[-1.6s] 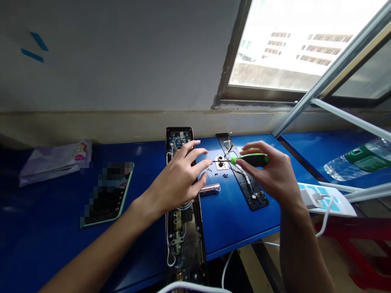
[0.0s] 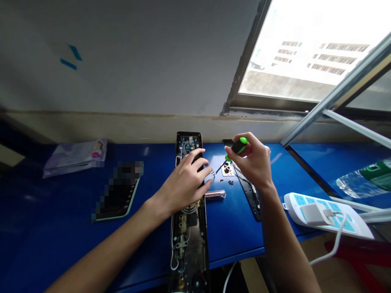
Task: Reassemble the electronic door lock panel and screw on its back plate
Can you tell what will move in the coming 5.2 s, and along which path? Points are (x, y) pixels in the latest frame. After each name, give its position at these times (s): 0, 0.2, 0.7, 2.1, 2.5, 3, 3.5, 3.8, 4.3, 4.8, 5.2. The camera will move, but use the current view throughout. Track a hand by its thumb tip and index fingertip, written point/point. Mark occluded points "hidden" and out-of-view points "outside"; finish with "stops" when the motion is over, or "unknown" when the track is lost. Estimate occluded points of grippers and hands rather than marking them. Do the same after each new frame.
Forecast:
green and black screwdriver: (233, 153) (233, 155) (245, 150) (232, 159) (231, 155) (229, 151) (219, 149) (214, 153) (193, 159) (203, 154) (190, 155)
small screw: (214, 174) (213, 174) hidden (186, 183) (182, 179) (181, 177) (175, 176) (174, 175) (174, 178) stops
left hand: (212, 178)/(213, 174) (210, 178)/(212, 174) (208, 178)/(209, 173) (188, 189)/(189, 185) (187, 185)/(184, 178) (184, 182)/(184, 177) (179, 179)/(178, 176) (176, 179)/(175, 177) (177, 179)/(178, 172) (177, 185)/(181, 177) (180, 187)/(185, 178)
right hand: (228, 149)/(233, 145) (228, 150)/(234, 146) (241, 137)/(255, 130) (234, 147)/(251, 140) (235, 140)/(252, 137) (235, 135)/(253, 133) (229, 133)/(246, 134) (225, 136)/(243, 132) (218, 132)/(222, 127) (231, 124)/(235, 120) (223, 123)/(235, 125)

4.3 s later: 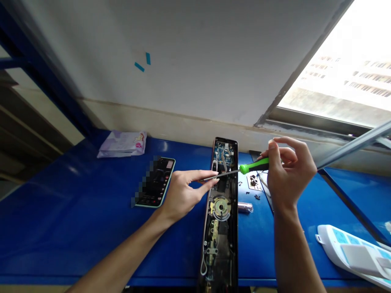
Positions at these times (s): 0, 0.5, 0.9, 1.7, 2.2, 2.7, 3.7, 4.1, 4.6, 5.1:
green and black screwdriver: (252, 167) (268, 166) (276, 168) (265, 140) (241, 142) (240, 143) (237, 142) (237, 141) (236, 139) (235, 131)
left hand: (216, 181)/(218, 175) (215, 187)/(222, 181) (218, 190)/(225, 183) (214, 177)/(219, 159) (212, 179)/(217, 159) (211, 178)/(219, 162) (210, 182)/(201, 154) (212, 182)/(209, 154) (215, 183)/(211, 156) (217, 185)/(211, 157)
right hand: (270, 143)/(274, 140) (288, 139)/(297, 135) (293, 138)/(311, 142) (253, 143)/(282, 109) (234, 146)/(241, 119) (232, 147)/(238, 119) (238, 136)/(236, 115) (238, 134)/(238, 115) (243, 128)/(238, 111) (245, 125)/(234, 106)

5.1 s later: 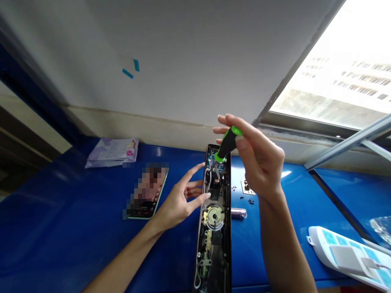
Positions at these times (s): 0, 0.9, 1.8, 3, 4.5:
green and black screwdriver: (225, 147) (233, 155) (227, 160) (253, 161) (252, 162)
left hand: (210, 195)/(204, 165) (211, 195)/(203, 164) (212, 195)/(203, 165) (237, 192)/(238, 183) (236, 191)/(237, 181)
right hand: (234, 141)/(222, 123) (228, 151)/(232, 132) (222, 161)/(217, 143) (249, 156)/(247, 147) (247, 156)/(247, 147)

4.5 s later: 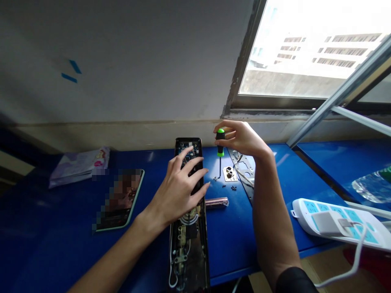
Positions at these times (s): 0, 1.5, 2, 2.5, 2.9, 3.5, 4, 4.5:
green and black screwdriver: (220, 149) (229, 129) (205, 144) (195, 153) (184, 156) (193, 158) (195, 155) (194, 153)
left hand: (206, 181)/(208, 171) (203, 180)/(203, 168) (200, 186)/(199, 171) (199, 190)/(197, 173) (194, 190)/(193, 170) (193, 191)/(191, 170) stops
right hand: (213, 144)/(214, 135) (228, 125)/(235, 93) (198, 146)/(194, 123) (189, 158)/(181, 140) (185, 154)/(161, 135) (196, 157)/(185, 136) (204, 146)/(193, 125) (207, 146)/(192, 122)

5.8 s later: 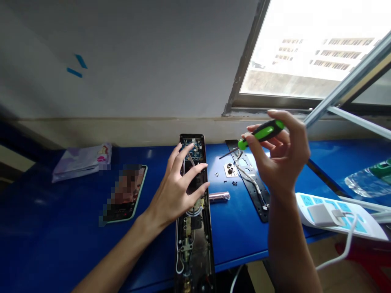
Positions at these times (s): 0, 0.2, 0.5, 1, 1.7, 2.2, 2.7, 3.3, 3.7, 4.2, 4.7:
green and black screwdriver: (252, 138) (235, 154) (233, 154) (247, 146) (244, 150) (245, 146) (245, 146) (241, 130) (227, 115) (210, 131) (206, 127)
small screw: hidden hidden (219, 174) (221, 169) (197, 178) (195, 178) (198, 179) (201, 168) hidden hidden hidden
left hand: (205, 181)/(207, 167) (213, 182)/(215, 169) (214, 182)/(214, 169) (211, 181)/(214, 169) (197, 182)/(200, 178) (197, 185)/(197, 177) (196, 185)/(201, 177) (201, 173)/(210, 159) (204, 171)/(208, 149) (203, 174)/(203, 155) (192, 174)/(188, 150)
right hand: (243, 143)/(259, 118) (234, 154)/(236, 138) (231, 155)/(232, 141) (242, 148)/(253, 125) (242, 148)/(270, 120) (241, 140)/(268, 116) (237, 141)/(264, 116) (232, 133)/(256, 98) (219, 125)/(232, 84) (203, 138)/(200, 112) (210, 133)/(201, 104)

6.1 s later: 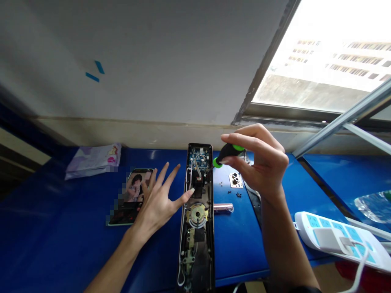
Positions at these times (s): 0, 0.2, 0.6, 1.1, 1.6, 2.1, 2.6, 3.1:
green and black screwdriver: (224, 156) (220, 152) (219, 151) (224, 154) (221, 150) (213, 154) (232, 159) (231, 158)
left hand: (189, 188)/(178, 166) (189, 188)/(178, 166) (190, 190)/(183, 168) (192, 190)/(186, 168) (194, 191)/(186, 168) (194, 192)/(187, 168) (211, 191)/(215, 176) (213, 189)/(215, 174)
right hand: (222, 158)/(223, 135) (233, 149)/(220, 128) (231, 149)/(218, 128) (220, 154)/(221, 134) (228, 147)/(219, 125) (214, 161)/(205, 135) (229, 157)/(227, 145) (227, 156)/(225, 144)

